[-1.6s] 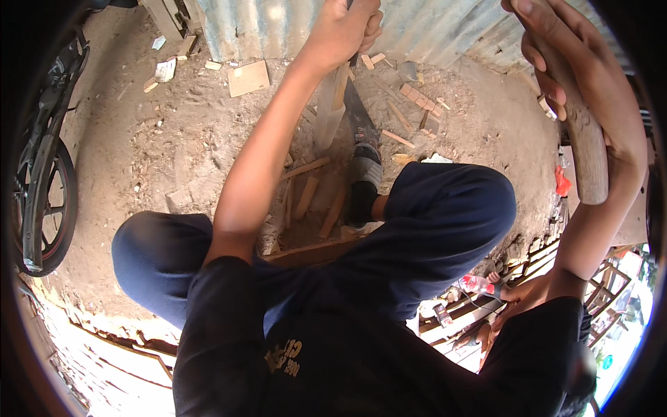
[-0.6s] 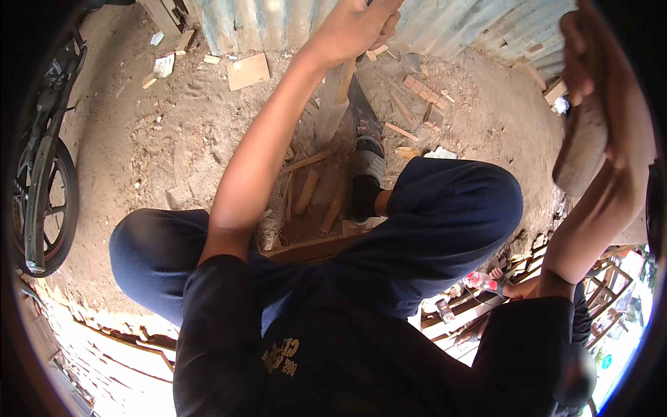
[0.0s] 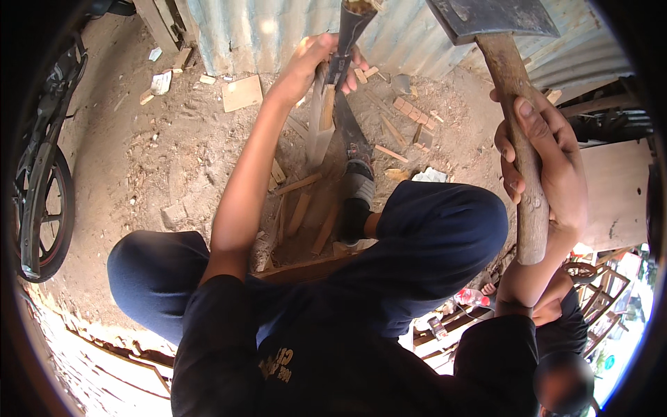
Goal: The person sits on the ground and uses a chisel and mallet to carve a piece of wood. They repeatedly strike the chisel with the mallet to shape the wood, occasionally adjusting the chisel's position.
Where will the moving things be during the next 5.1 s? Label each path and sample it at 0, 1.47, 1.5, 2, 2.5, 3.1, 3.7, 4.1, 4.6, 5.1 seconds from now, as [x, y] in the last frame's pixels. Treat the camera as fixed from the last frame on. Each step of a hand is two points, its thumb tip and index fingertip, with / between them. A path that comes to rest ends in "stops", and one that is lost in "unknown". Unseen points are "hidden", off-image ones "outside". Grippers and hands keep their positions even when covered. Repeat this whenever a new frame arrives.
hatchet with wooden handle: [511, 89] hidden hidden [611, 63] [505, 49] [429, 66] [454, 56] [425, 89] [406, 104] [427, 136]
chisel with frayed handle: [348, 36] [359, 29] stops
notched piece of wood: [322, 120] [322, 123] [323, 124] [324, 124] [323, 125] [320, 123] [323, 125] [319, 124] [314, 107] [294, 103]
left hand: [326, 31]/[356, 69] [310, 51]/[320, 72] [311, 52]/[321, 73] [320, 50]/[325, 75] [316, 49]/[328, 72] [314, 49]/[326, 71] [312, 50]/[327, 72] [302, 48]/[318, 54] [288, 47]/[299, 50] [257, 45]/[278, 61]

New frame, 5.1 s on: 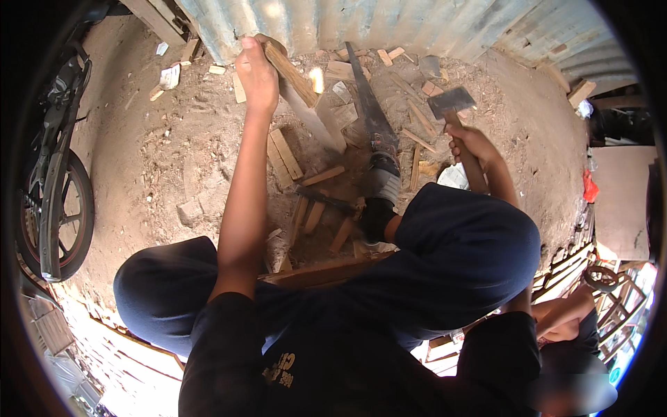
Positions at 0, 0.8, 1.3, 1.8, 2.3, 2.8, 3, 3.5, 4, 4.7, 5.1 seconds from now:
hatchet with wooden handle: [459, 130] [427, 167] stops
chisel with frayed handle: [333, 202] [333, 202] [323, 195] [357, 183] [481, 39] outside outside [336, 3] [327, 3] [318, 12] outside
notched piece of wood: [300, 99] [303, 99] [302, 95] [303, 100] [315, 104] [326, 117] [323, 120] [323, 125] [324, 126] [327, 137] [312, 142]
left hand: [247, 37]/[279, 50] [250, 44]/[269, 35] [251, 42]/[278, 42] [239, 52]/[291, 55] [265, 51]/[323, 62] [280, 39]/[348, 71] [275, 38]/[354, 66] [266, 41]/[361, 58] [269, 42]/[366, 58] [328, 31]/[343, 47] [321, 31]/[341, 52]
right hand: [447, 127]/[449, 136] [365, 182]/[371, 178] [331, 216]/[323, 194] [356, 183]/[344, 180] [444, 16]/outside unknown

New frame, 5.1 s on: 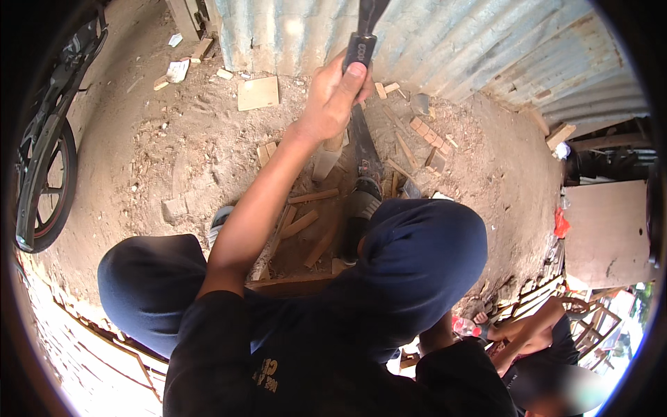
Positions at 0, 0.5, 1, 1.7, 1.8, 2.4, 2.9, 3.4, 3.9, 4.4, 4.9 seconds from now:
hatchet with wooden handle: [410, 191] [409, 192] [484, 124] hidden hidden hidden hidden hidden hidden [600, 118] [602, 150]
chisel with frayed handle: [366, 26] [375, 5] outside outside outside outside [369, 6] stops
notched piece of wood: [329, 151] [329, 147] [329, 146] [323, 153] [321, 152] [323, 148] [329, 134] [332, 137] [333, 137] [335, 130] [328, 118]
left hand: [360, 61]/[364, 80] [364, 61]/[368, 79] [361, 61]/[365, 75] [364, 63]/[369, 77] [363, 61]/[370, 76] [361, 63]/[366, 77] [306, 46]/[353, 66] [340, 48]/[357, 90] [329, 47]/[347, 81] [335, 109]/[338, 99] [304, 89]/[322, 101]
right hand: [418, 193]/[414, 200] [402, 190]/[393, 196] [469, 132]/[458, 136] unknown

